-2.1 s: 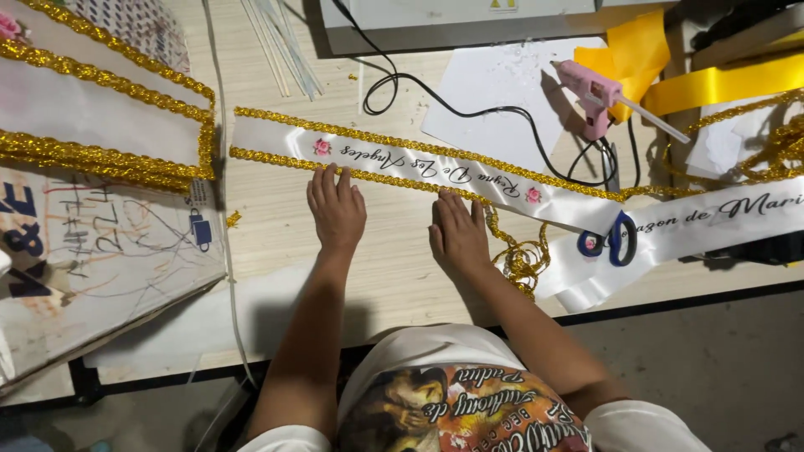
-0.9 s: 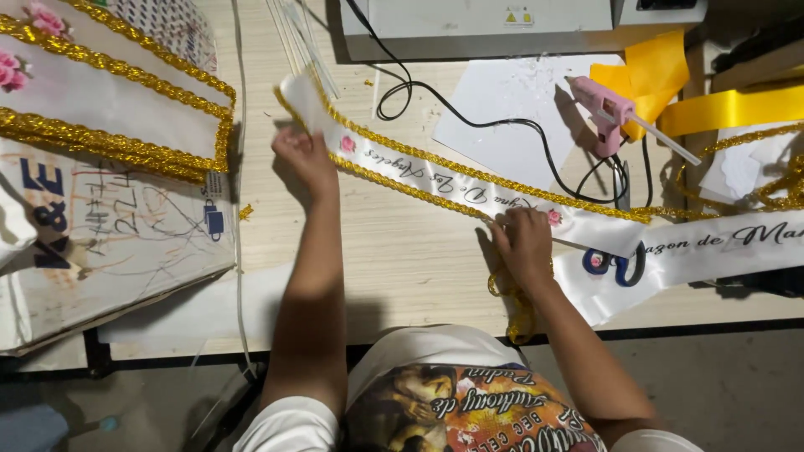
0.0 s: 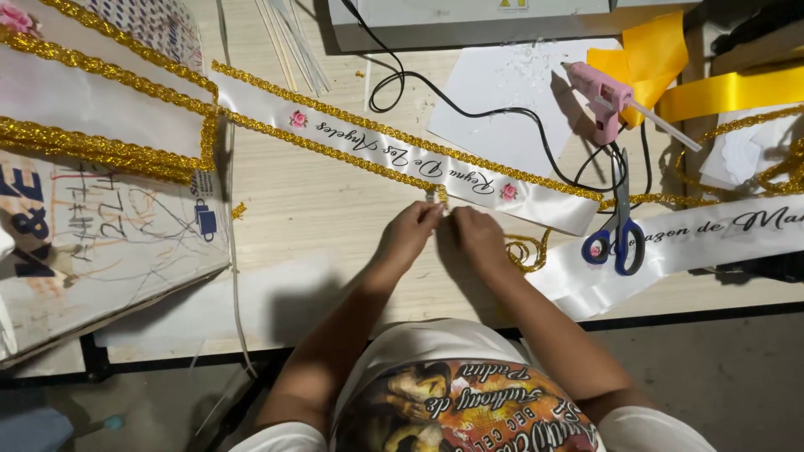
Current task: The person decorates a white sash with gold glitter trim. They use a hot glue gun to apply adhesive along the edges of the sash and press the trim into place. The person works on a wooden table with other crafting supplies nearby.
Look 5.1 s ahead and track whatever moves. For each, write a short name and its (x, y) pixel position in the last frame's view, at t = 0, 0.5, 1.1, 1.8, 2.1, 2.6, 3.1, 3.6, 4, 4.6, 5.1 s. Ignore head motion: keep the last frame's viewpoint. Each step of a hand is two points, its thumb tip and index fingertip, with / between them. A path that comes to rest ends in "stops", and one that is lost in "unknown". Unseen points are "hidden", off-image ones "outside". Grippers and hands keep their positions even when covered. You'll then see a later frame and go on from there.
white sash printed Reyna De Los Angeles: (402, 158) (402, 158) (414, 157) (414, 154) (418, 153) (425, 154) (429, 158) (426, 154) (413, 157) (397, 151) (398, 149)
gold glitter trim strand: (471, 223) (469, 235) (502, 234) (506, 212) (510, 223) (513, 223) (515, 225) (514, 218) (505, 219) (489, 216) (489, 216)
pink hot glue gun: (602, 93) (602, 93) (602, 93) (602, 93) (602, 93) (602, 93) (603, 100) (608, 130) (521, 173) (484, 170) (476, 166)
left hand: (440, 209)/(439, 216) (361, 171)/(367, 174) (423, 196)/(416, 184) (421, 175)/(417, 172) (421, 175)/(417, 172) (434, 195)/(430, 182) (433, 191)/(430, 184) (444, 197)/(439, 179) (428, 186)/(424, 183) (426, 183)/(419, 179) (429, 180)/(421, 180)
right hand: (458, 226)/(459, 218) (547, 252)/(546, 238) (642, 291)/(667, 266) (511, 217)/(514, 208) (558, 217)/(571, 202) (608, 151)/(643, 136) (604, 119)/(618, 109) (590, 166)/(588, 138) (522, 196)/(522, 190) (488, 186)/(488, 180) (481, 182)/(486, 169)

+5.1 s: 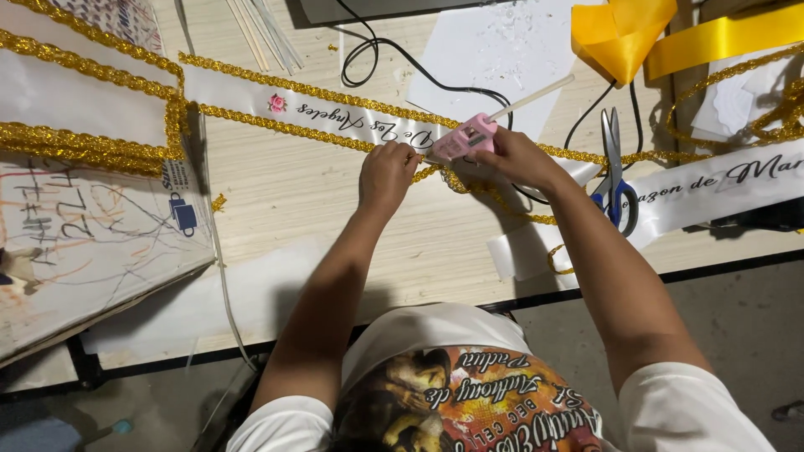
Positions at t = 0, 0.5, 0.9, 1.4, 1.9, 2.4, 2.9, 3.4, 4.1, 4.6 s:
pink hot glue gun: (466, 139) (459, 138) (461, 139) (471, 142) (488, 146) (500, 149) (512, 153) (517, 159) (575, 60) (589, 48)
left hand: (418, 158)/(410, 159) (418, 158)/(409, 158) (419, 158)/(409, 159) (419, 157)/(409, 159) (417, 160)/(410, 157) (422, 172)/(410, 156) (422, 173)/(411, 156) (423, 174)/(411, 157) (427, 187)/(413, 161) (426, 186)/(413, 161)
right hand: (473, 156)/(477, 141) (466, 155)/(470, 139) (468, 155)/(479, 143) (478, 157)/(493, 156) (495, 161)/(509, 161) (507, 163)/(518, 162) (520, 167)/(524, 159) (525, 177)/(537, 166) (569, 82)/(573, 74) (577, 125)/(607, 101)

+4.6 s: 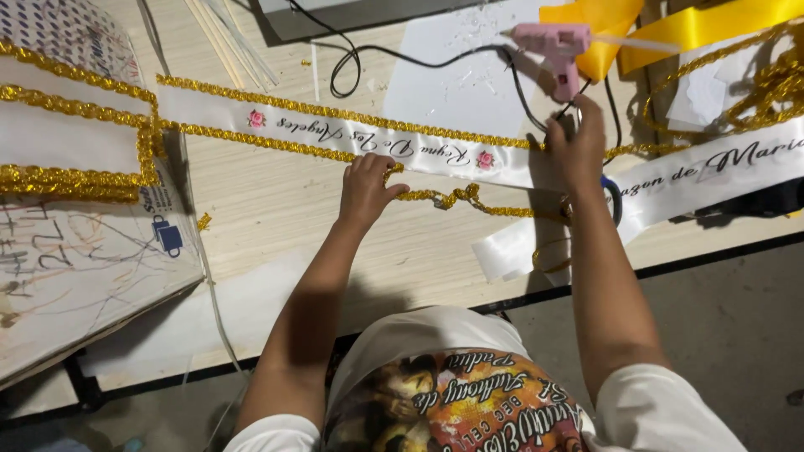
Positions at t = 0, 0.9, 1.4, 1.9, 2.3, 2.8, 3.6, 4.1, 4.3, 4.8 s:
gold glitter trim strand: (472, 196) (471, 198) (471, 198) (470, 200) (492, 213) (473, 198) (475, 183) (475, 183) (475, 183) (467, 181)
pink hot glue gun: (557, 45) (560, 25) (556, 33) (549, 41) (543, 38) stops
left hand: (406, 190)/(391, 166) (406, 192)/(392, 168) (407, 192)/(392, 168) (405, 193)/(390, 170) (400, 178)/(389, 168) (384, 168)/(384, 168) (393, 170)/(385, 166) (394, 172)/(385, 166) (395, 171)/(386, 166) (389, 182)/(386, 166)
right hand: (551, 122)/(578, 97) (563, 47)/(571, 57) (550, 60)/(575, 45) (551, 75)/(571, 56) (411, 196)/(411, 184) (408, 211)/(413, 209) (480, 178)/(483, 181) (477, 180)/(488, 184) (475, 181)/(488, 183) (476, 183)/(483, 169)

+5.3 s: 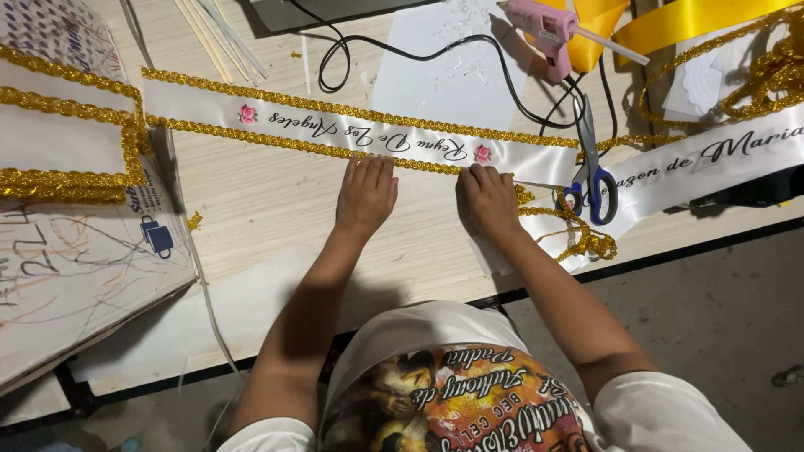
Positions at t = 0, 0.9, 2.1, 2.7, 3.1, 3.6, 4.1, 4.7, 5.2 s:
gold glitter trim strand: (484, 177) (489, 175) (495, 175) (499, 177) (505, 176) (511, 173) (524, 176) (507, 166) (520, 173)
right hand: (470, 187)/(466, 168) (476, 187)/(474, 166) (436, 184)/(438, 170) (418, 188)/(420, 168) (455, 186)/(457, 171) (468, 186)/(472, 165) (475, 183)/(477, 162) (428, 191)/(431, 163) (468, 190)/(469, 167)

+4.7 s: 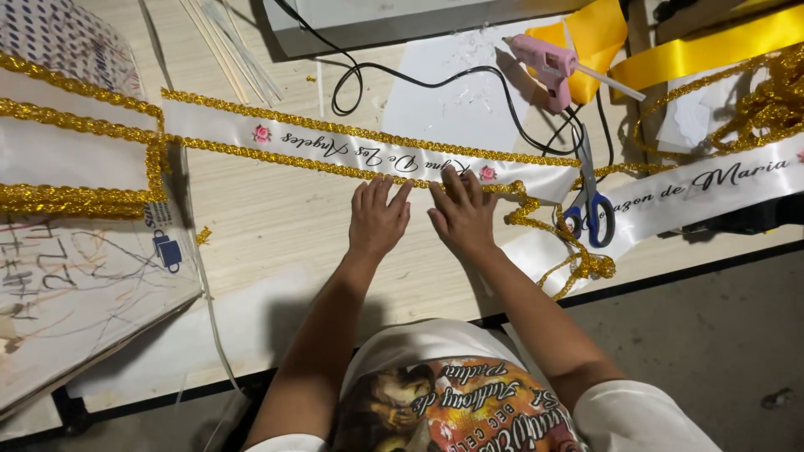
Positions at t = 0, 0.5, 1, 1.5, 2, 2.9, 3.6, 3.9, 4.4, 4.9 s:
left hand: (408, 203)/(408, 179) (405, 203)/(408, 179) (406, 207)/(408, 182) (409, 206)/(406, 184) (334, 182)/(330, 172) (314, 177)/(310, 166) (323, 183)/(313, 163) (321, 177)/(310, 162) (397, 199)/(396, 182) (396, 200)/(397, 179)
right hand: (432, 212)/(435, 185) (470, 212)/(471, 190) (526, 194)/(530, 183) (434, 210)/(432, 191) (424, 214)/(423, 187) (436, 193)/(440, 186) (418, 168)/(421, 168) (437, 171)/(444, 174) (405, 187)/(403, 175) (447, 178)/(449, 177)

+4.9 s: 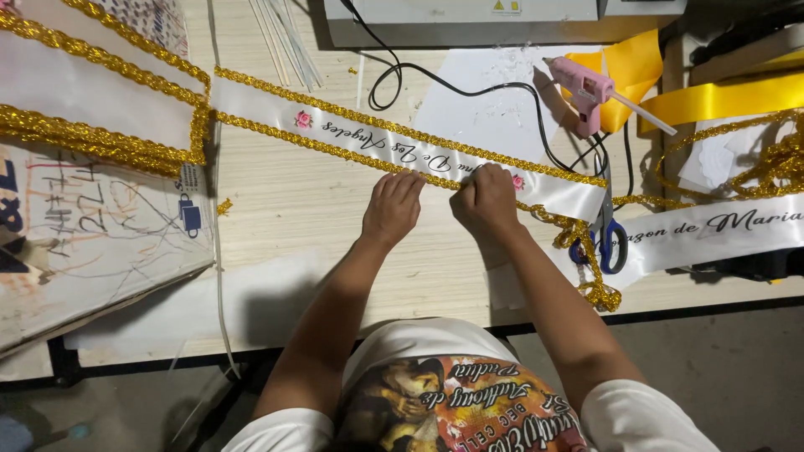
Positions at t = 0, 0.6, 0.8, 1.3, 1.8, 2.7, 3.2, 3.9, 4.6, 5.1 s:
white sash printed Reyna De Los Angeles: (408, 151) (403, 149) (414, 150) (401, 150) (398, 151) (304, 113) (306, 121) (310, 124) stops
gold glitter trim strand: (538, 212) (534, 209) (539, 208) (526, 208) (521, 212) (492, 228) (497, 225) (510, 188) (503, 203) (519, 191)
left hand: (416, 197)/(421, 178) (404, 193)/(397, 188) (329, 165)/(329, 164) (327, 162)/(331, 161) (358, 148)/(362, 149) (230, 93)/(234, 100) (366, 166)/(362, 155) (397, 183)/(408, 165) stops
right hand: (469, 184)/(472, 183) (439, 185)/(446, 182) (445, 184)/(452, 183) (454, 217)/(460, 206) (465, 215)/(475, 201) (427, 189)/(436, 174) (443, 182)/(444, 174) (507, 176)/(507, 177) (436, 174)/(435, 173) (491, 171)/(490, 167)

